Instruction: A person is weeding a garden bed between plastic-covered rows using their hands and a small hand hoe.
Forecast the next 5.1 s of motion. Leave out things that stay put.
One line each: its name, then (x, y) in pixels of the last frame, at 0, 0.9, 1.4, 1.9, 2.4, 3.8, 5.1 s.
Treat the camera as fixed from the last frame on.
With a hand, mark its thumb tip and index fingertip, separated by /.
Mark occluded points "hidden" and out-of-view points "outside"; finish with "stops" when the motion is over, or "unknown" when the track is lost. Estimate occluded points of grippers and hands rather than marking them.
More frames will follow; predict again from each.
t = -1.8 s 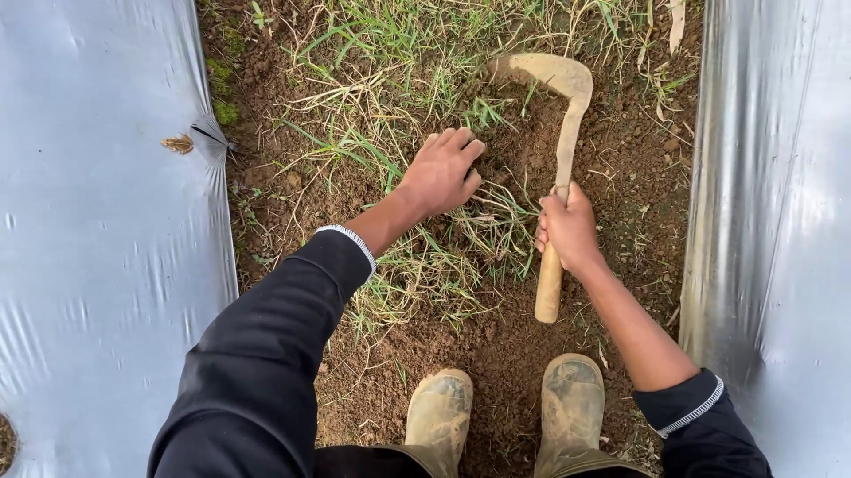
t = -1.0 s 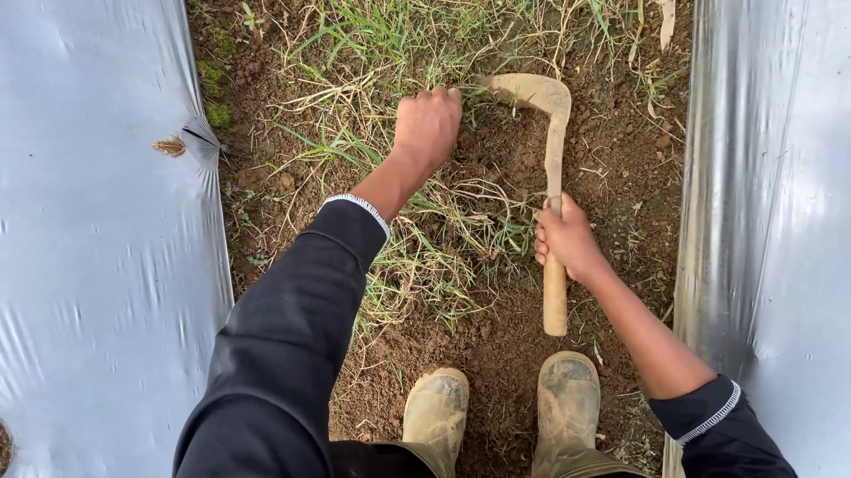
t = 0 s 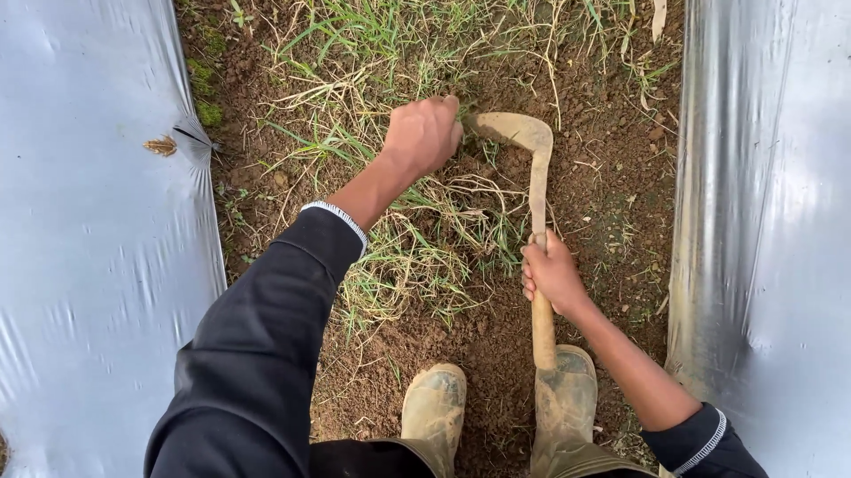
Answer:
curved hand hoe with wooden handle: (537, 203) (567, 189) (540, 223) (624, 166) (603, 165) (546, 189) (543, 216)
left hand: (444, 126)/(444, 126) (472, 177)/(462, 160) (480, 162)/(480, 119) (477, 177)/(468, 150) (475, 158)/(472, 129) (454, 150)/(467, 135) (454, 151)/(466, 147)
right hand: (526, 249)/(524, 246) (556, 229)/(556, 228) (534, 269)/(532, 266) (587, 219)/(588, 217) (570, 219)/(574, 214) (538, 234)/(538, 230) (540, 258)/(535, 254)

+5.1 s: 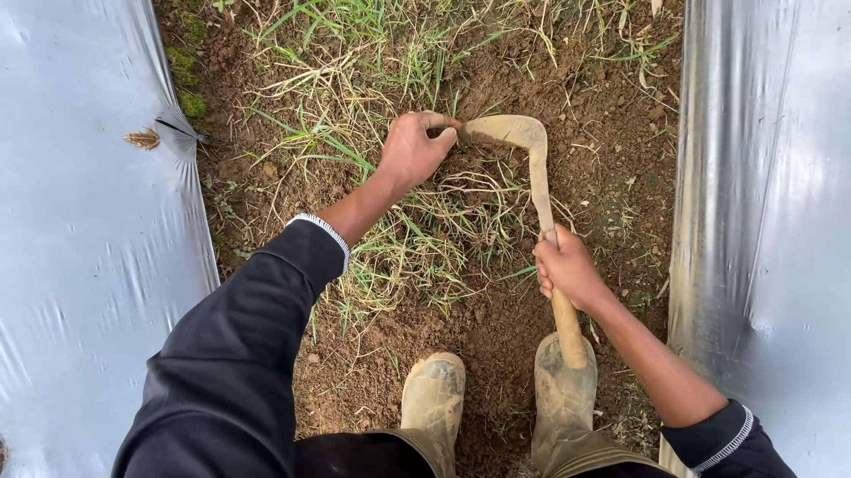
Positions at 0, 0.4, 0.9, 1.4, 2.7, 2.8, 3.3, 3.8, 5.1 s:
curved hand hoe with wooden handle: (541, 202) (598, 160) (599, 206) (553, 233) (590, 182) (591, 170) (591, 199) (647, 76) (540, 97)
bunch of pulled grass weeds: (433, 239) (433, 239) (433, 239) (433, 239) (433, 239) (433, 239) (433, 239) (443, 248) (449, 230)
left hand: (449, 136)/(461, 131) (461, 148)/(449, 156) (485, 175)/(484, 151) (483, 175)/(478, 133) (465, 178)/(460, 170) (463, 177)/(457, 167) (450, 160)/(420, 121) (496, 190)/(486, 167) (436, 95)/(422, 61)
right hand: (539, 245)/(533, 241) (568, 214)/(567, 207) (586, 257)/(580, 250) (555, 281)/(548, 276) (576, 233)/(572, 228) (567, 223)/(565, 217) (599, 256)/(606, 252) (626, 142)/(632, 137) (537, 155)/(534, 148)

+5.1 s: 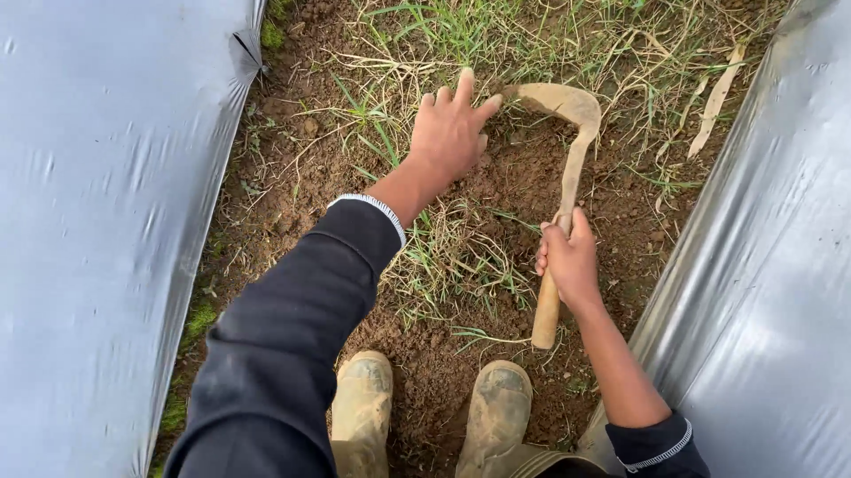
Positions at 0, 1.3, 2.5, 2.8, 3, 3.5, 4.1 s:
curved hand hoe with wooden handle: (570, 182) (553, 208) (546, 229) (614, 199) (621, 188) (587, 230) (575, 232)
left hand: (485, 139)/(486, 106) (449, 133)/(451, 141) (453, 128)/(446, 146) (461, 150)/(450, 149) (460, 154)/(450, 152) (495, 164)/(494, 148) (512, 159)/(512, 126)
right hand: (547, 229)/(546, 221) (536, 248)/(536, 240) (535, 274)/(530, 268) (583, 246)/(583, 241) (574, 232)/(580, 228) (575, 279)/(571, 268) (553, 271)/(555, 269)

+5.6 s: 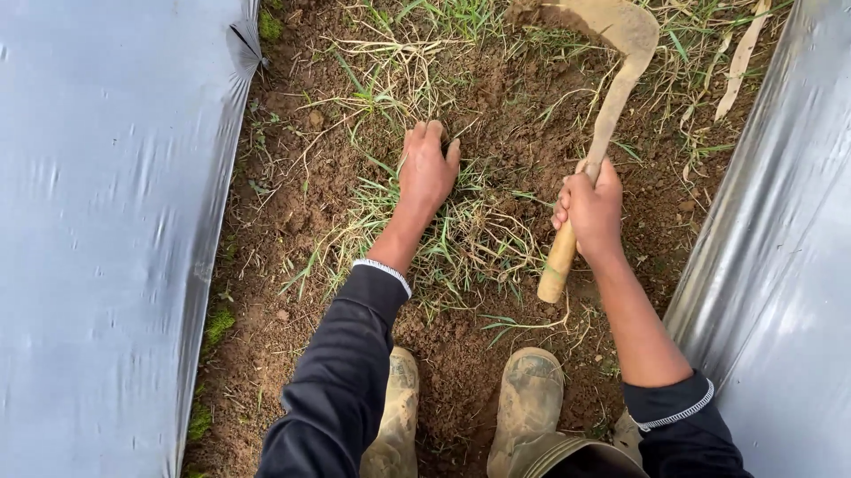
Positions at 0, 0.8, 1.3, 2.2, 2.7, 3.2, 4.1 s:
curved hand hoe with wooden handle: (602, 130) (572, 160) (597, 152) (580, 154) (525, 143) (532, 180) (572, 147)
left hand: (456, 146)/(447, 143) (453, 143)/(453, 148) (448, 141)/(446, 149) (455, 130)/(405, 103) (430, 148)/(432, 135) (436, 145)/(422, 124) (457, 200)/(448, 180)
right hand: (566, 184)/(569, 175) (555, 214)/(551, 203) (569, 209)/(568, 199) (567, 212)/(563, 199) (522, 193)/(520, 169) (542, 227)/(543, 202) (564, 205)/(559, 182)

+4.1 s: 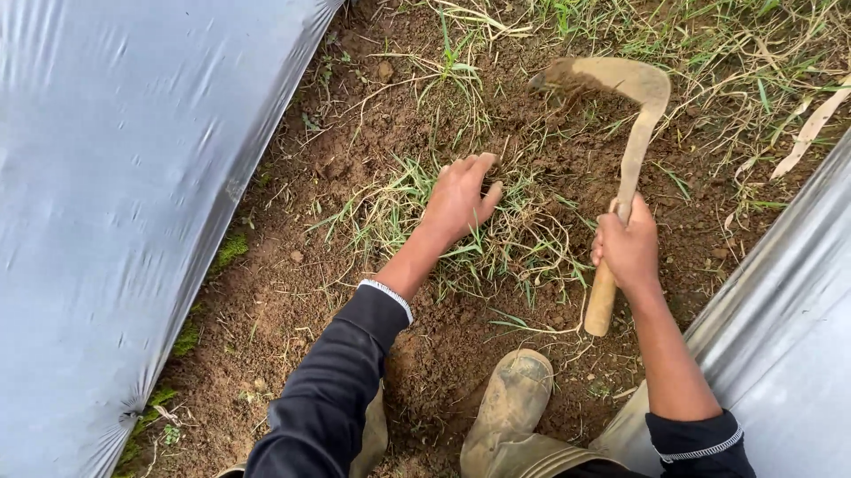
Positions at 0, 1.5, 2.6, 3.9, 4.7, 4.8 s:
curved hand hoe with wooden handle: (630, 166) (588, 180) (561, 109) (587, 77) (493, 106) (505, 114)
left hand: (499, 189)/(495, 167) (476, 84)/(451, 63) (442, 99)/(444, 101) (407, 137)/(410, 149) (433, 158)/(427, 154) (405, 135)/(394, 113)
right hand: (606, 221)/(605, 198) (583, 230)/(586, 235) (554, 161)/(550, 154) (569, 133)/(571, 133) (504, 147)/(502, 147) (515, 156)/(514, 156)

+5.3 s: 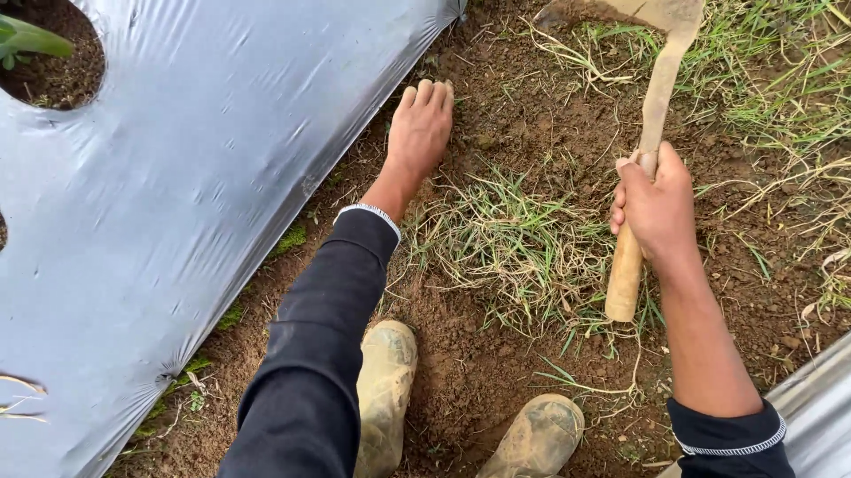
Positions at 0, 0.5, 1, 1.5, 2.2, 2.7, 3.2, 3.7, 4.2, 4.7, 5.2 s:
curved hand hoe with wooden handle: (654, 113) (548, 160) (535, 168) (556, 139) (548, 185) (698, 186) (631, 242) (776, 226) (681, 203) (647, 226) (639, 227)
bunch of pulled grass weeds: (519, 250) (519, 250) (519, 250) (519, 250) (519, 250) (519, 250) (519, 250) (528, 263) (537, 264) stops
left hand: (444, 115)/(447, 81) (421, 123)/(415, 107) (395, 144)/(398, 123) (411, 149)/(410, 133) (403, 116)/(425, 73) (440, 109)/(434, 115) (531, 160)/(531, 132) (560, 225)/(565, 206) (548, 146)/(533, 148) (540, 148)/(536, 155) (538, 153)/(515, 150)
right hand: (620, 163)/(625, 166) (537, 199)/(535, 199) (521, 208)/(520, 209) (519, 186)/(519, 177) (528, 226)/(530, 230) (659, 226)/(659, 229) (629, 290)/(626, 276) (710, 262)/(707, 252) (654, 252)/(652, 239) (635, 270)/(629, 259) (628, 274)/(627, 256)

